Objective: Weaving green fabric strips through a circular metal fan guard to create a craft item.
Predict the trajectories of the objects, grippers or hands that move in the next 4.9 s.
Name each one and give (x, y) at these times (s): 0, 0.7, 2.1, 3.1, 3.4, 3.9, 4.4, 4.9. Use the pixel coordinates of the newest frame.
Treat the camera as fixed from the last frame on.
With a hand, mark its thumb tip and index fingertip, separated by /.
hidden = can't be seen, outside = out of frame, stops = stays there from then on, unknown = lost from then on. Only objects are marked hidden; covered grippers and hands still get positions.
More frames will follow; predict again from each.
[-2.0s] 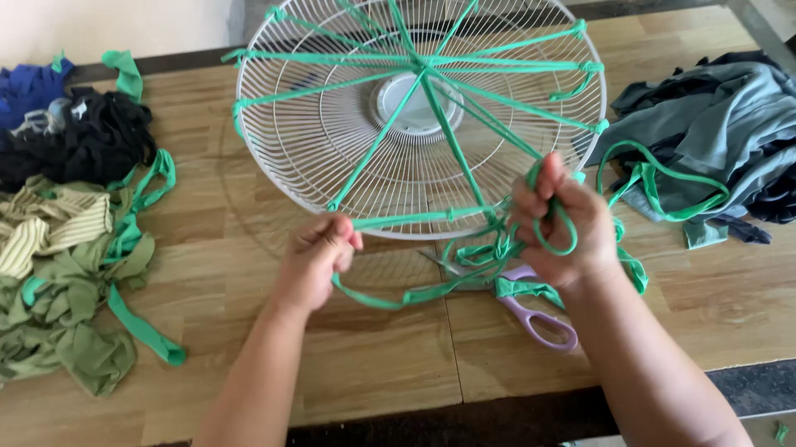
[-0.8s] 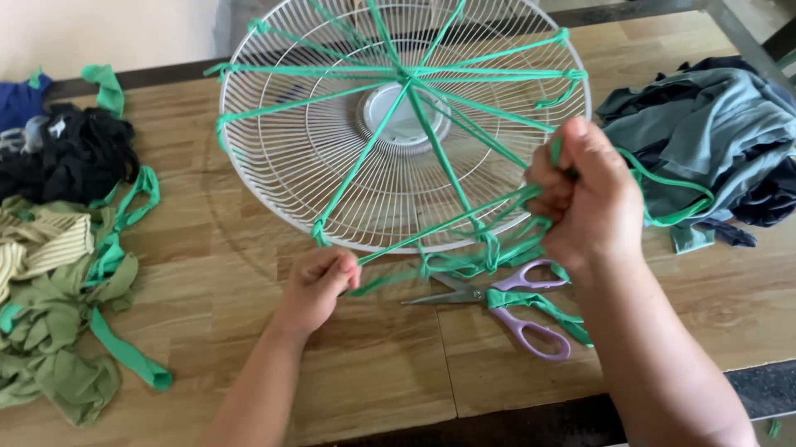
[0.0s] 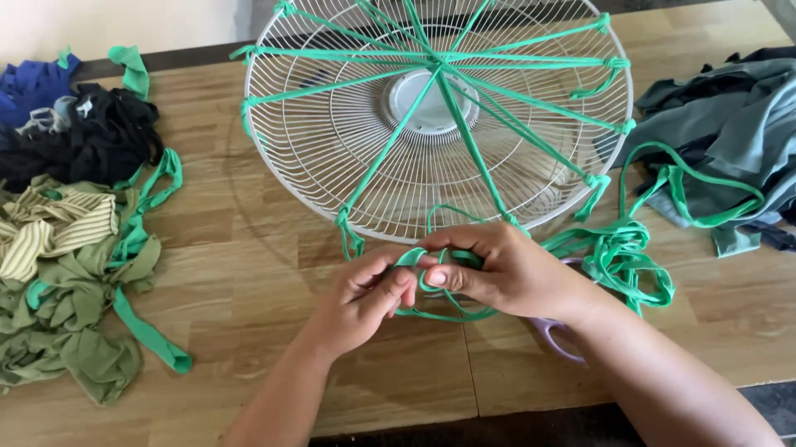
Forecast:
long green fabric strip: (429, 271) (481, 203) (461, 240) (434, 279) (394, 203) (408, 233) (417, 279) (367, 323)
left hand: (407, 272)/(423, 267) (378, 240)/(382, 262) (381, 266)/(385, 272) (416, 291)/(424, 306) (239, 228)/(236, 213) (352, 241)/(363, 240) (453, 293)/(428, 227) (325, 279)/(348, 283)
right hand: (431, 276)/(418, 267) (653, 104)/(645, 136) (582, 133)/(586, 154) (514, 285)/(456, 252) (568, 188)/(545, 173) (494, 244)/(461, 228) (470, 284)/(442, 275) (416, 400)/(393, 357)

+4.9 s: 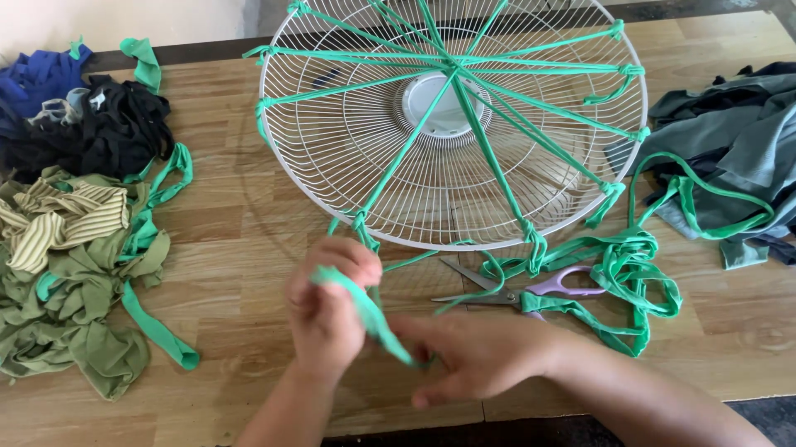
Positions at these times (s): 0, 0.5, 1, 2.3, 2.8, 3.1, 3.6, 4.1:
round white wire fan guard: (451, 98) (451, 98) (468, 102) (471, 112) stops
long green fabric strip: (379, 325) (337, 350) (382, 335) (360, 323) stops
left hand: (341, 280)/(362, 283) (204, 209)/(231, 181) (336, 220)/(322, 185) (436, 269)/(432, 261) (422, 267)/(416, 257) (432, 266)/(416, 264) (441, 268)/(427, 260) (440, 269)/(434, 269)
right hand: (425, 404)/(402, 360) (419, 351)/(391, 334) (519, 234)/(511, 212) (492, 270)/(475, 253) (471, 270)/(457, 253) (479, 242)/(468, 238) (481, 238)/(454, 216) (450, 257)/(446, 258)

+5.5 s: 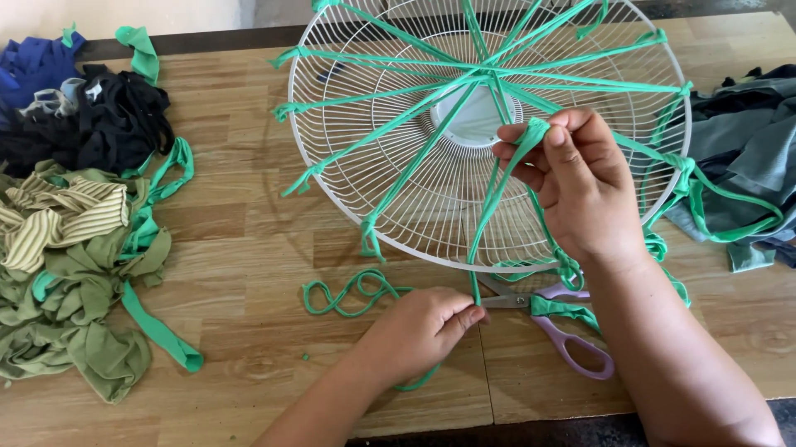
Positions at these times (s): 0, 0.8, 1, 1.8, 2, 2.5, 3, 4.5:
round white wire fan guard: (485, 110) (485, 110) (485, 110) (485, 110) (485, 110) (485, 110) (485, 110) (490, 126)
long green fabric strip: (475, 276) (457, 273) (460, 275) (475, 281) (477, 285) (479, 341) (435, 347) (464, 329)
left hand: (474, 319)/(474, 320) (450, 294)/(467, 296) (463, 290)/(482, 287) (479, 311)/(481, 314) (475, 310)/(469, 316) (463, 364)/(471, 361) (470, 293)/(480, 291) (468, 284)/(451, 284)
right hand: (560, 135)/(556, 134) (557, 140)/(551, 131) (527, 182)/(514, 176) (511, 159)/(502, 156) (487, 230)/(480, 228) (472, 316)/(450, 308) (469, 353)/(449, 353) (465, 258)/(460, 268)

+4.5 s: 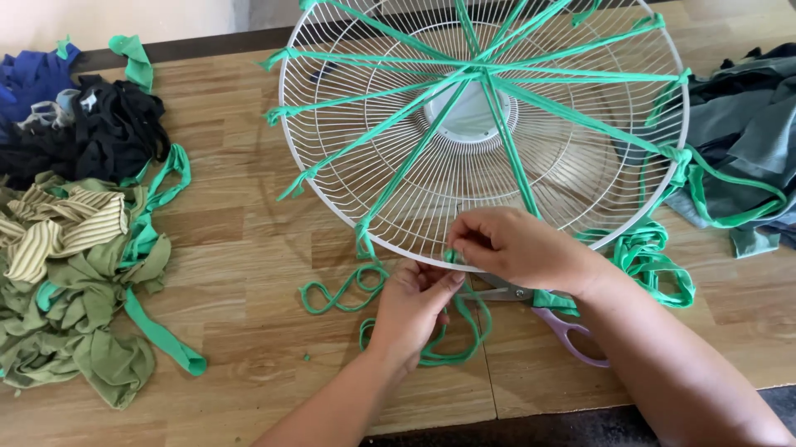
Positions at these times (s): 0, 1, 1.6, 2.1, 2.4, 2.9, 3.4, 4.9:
round white wire fan guard: (481, 108) (485, 101) (485, 101) (485, 101) (485, 101) (485, 101) (485, 101) (500, 67)
long green fabric strip: (463, 317) (443, 266) (440, 304) (443, 307) (442, 313) (442, 313) (442, 311) (473, 204)
left hand: (466, 272)/(450, 272) (449, 286)/(439, 304) (450, 271)/(456, 239) (442, 259)/(431, 301) (445, 277)/(431, 287) (433, 254)/(441, 259) (444, 269)/(438, 253) (348, 250)/(373, 231)
right hand: (462, 245)/(457, 256) (503, 197)/(494, 191) (484, 233)/(472, 224) (447, 254)/(445, 262) (449, 272)/(450, 283) (451, 241)/(438, 229) (472, 246)/(459, 247) (412, 253)/(398, 205)

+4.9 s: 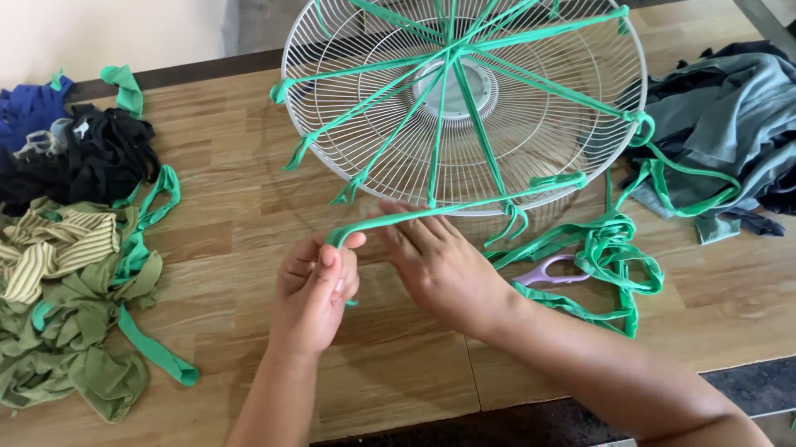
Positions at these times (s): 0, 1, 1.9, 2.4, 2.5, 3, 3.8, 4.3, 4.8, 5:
round white wire fan guard: (463, 84) (465, 91) (483, 97) (448, 90) (444, 89) (437, 105) (446, 106) (460, 92) (442, 99) (441, 99)
long green fabric strip: (448, 209) (472, 152) (442, 105) (421, 112) (426, 121) (431, 141) (447, 118) (457, 98) (443, 104) (444, 107)
left hand: (333, 256)/(356, 238) (306, 244)/(349, 253) (305, 240)/(315, 203) (380, 273)/(407, 241) (407, 281)/(434, 268) (457, 307)/(473, 291) (402, 92)/(412, 49) (411, 58)/(416, 63) (427, 80)/(421, 85) (425, 77)/(432, 65)
right hand: (394, 258)/(379, 213) (432, 224)/(408, 194) (483, 245)/(433, 213) (606, 202)/(554, 188) (613, 197)/(559, 177) (476, 238)/(437, 231) (442, 229)/(455, 231) (439, 230)/(456, 230) (440, 235)/(451, 233) (442, 236)/(452, 235)

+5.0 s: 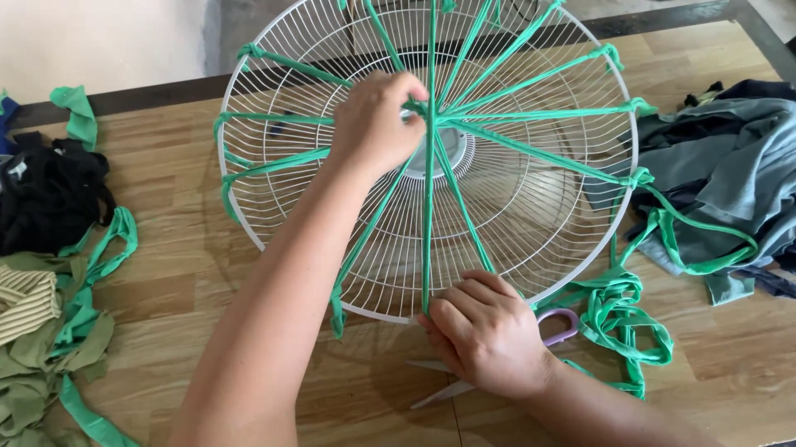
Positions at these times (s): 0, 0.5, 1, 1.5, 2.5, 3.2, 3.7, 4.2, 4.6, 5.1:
round white wire fan guard: (428, 147) (430, 148) (432, 161) (411, 171) (420, 180) stops
long green fabric strip: (430, 161) (433, 163) (434, 175) (426, 190) (428, 221) (431, 222) (402, 217) (413, 207) stops
purple-handled scissors: (498, 366) (498, 366) (498, 366) (498, 366) (498, 366) (500, 369) (548, 369) (529, 384) (519, 387) (513, 396)
left hand: (412, 113)/(419, 99) (409, 129)/(421, 67) (407, 337)/(407, 307) (418, 346)/(423, 306) (453, 434)/(447, 352) outside/(425, 444) (404, 394)/(405, 368) (417, 376)/(406, 350) (409, 378)/(399, 363) (414, 386)/(384, 396)
right hand: (425, 314)/(437, 314) (427, 316)/(443, 323) (441, 316)/(444, 315) (452, 359)/(477, 375) (456, 421)/(447, 382) (557, 402)/(538, 340) (604, 402)/(587, 364) (549, 432)/(558, 405) (537, 432)/(543, 418) (529, 439)/(544, 437)

